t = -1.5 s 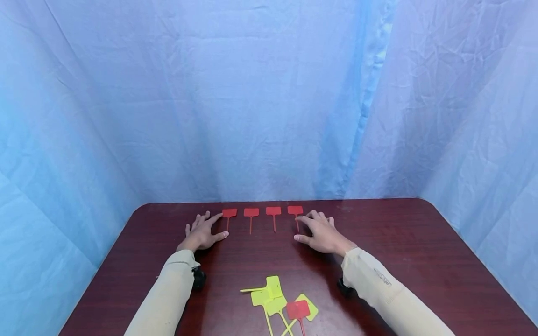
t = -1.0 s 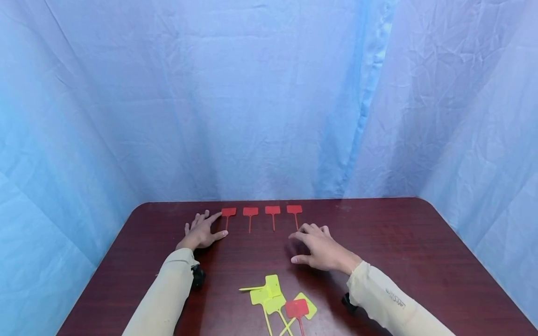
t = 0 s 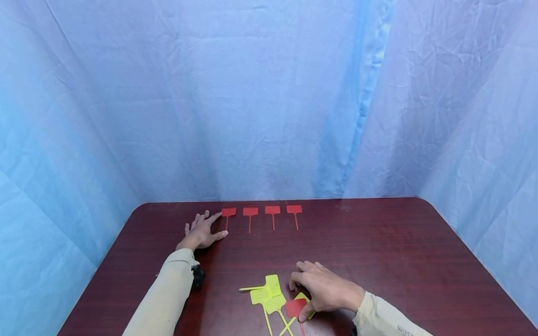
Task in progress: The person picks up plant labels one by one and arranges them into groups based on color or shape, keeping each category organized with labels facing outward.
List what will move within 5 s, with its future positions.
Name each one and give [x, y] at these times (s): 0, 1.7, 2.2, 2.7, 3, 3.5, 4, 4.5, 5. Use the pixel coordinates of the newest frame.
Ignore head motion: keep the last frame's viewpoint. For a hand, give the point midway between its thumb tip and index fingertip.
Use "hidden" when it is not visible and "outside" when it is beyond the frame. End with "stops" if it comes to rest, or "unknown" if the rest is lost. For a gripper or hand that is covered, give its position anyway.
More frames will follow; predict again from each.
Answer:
red plant label: [296, 309] [293, 310] [293, 305] [297, 289] [303, 278] [316, 254] [322, 236] [321, 227] [321, 226]
right hand: [297, 307] [296, 313] [294, 306] [298, 290] [304, 278] [318, 253] [325, 234] [324, 225] [321, 226]

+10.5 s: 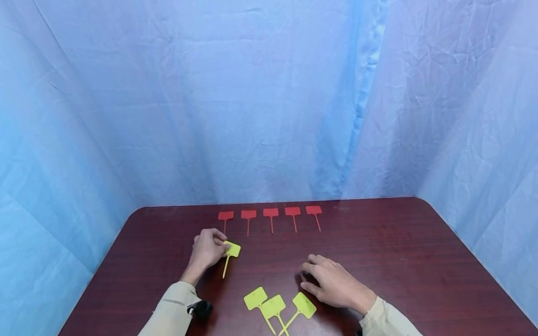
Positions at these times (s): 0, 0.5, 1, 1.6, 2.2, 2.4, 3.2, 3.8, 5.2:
yellow plant label: [303, 306] [303, 306] [303, 306] [302, 303] [304, 300] [304, 299] [300, 297] [289, 284] [255, 247]
left hand: [230, 243] [218, 240] [223, 241] [221, 253] stops
right hand: [301, 278] [300, 279] [300, 287] [304, 301] [306, 302] [307, 300] [302, 295] [292, 283] [259, 244]

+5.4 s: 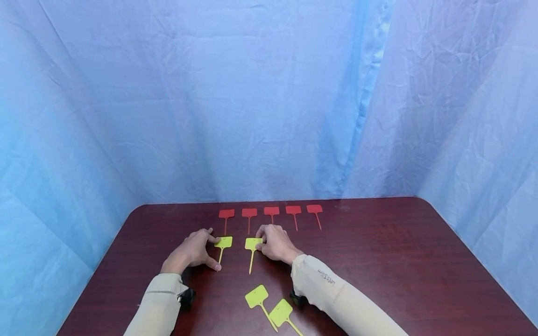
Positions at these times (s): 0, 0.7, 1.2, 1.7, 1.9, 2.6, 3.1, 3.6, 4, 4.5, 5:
yellow plant label: [282, 313] [282, 313] [282, 313] [282, 313] [282, 313] [282, 313] [280, 310] [283, 313] [284, 314] [287, 301] [282, 285]
yellow plant label: [257, 297] [257, 297] [257, 297] [257, 297] [257, 297] [257, 297] [257, 297] [247, 324] [247, 321] [246, 329] [246, 329]
right hand: [257, 242] [257, 243] [254, 241] [254, 240] [254, 240] [263, 262] [276, 310] [282, 316] [284, 316] [286, 304] [284, 282]

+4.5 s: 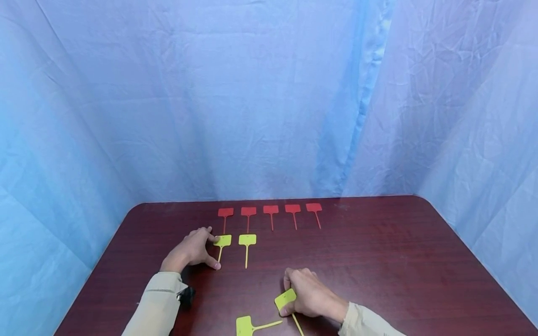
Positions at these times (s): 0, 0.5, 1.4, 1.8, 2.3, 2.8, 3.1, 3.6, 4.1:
yellow plant label: [286, 300] [281, 284] [278, 247] [274, 241] stops
right hand: [285, 303] [283, 281] [281, 245] [278, 239] [277, 238] [277, 236] [277, 236] [263, 270] [248, 324]

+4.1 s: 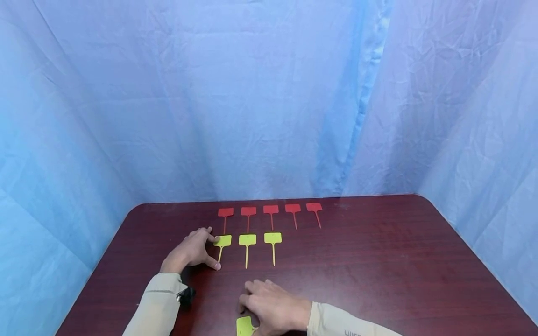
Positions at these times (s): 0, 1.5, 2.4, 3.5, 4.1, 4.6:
yellow plant label: [245, 328] [248, 321] [275, 285] [299, 241] [297, 237] hidden
right hand: [248, 325] [245, 318] [276, 281] [301, 237] [302, 234] unknown

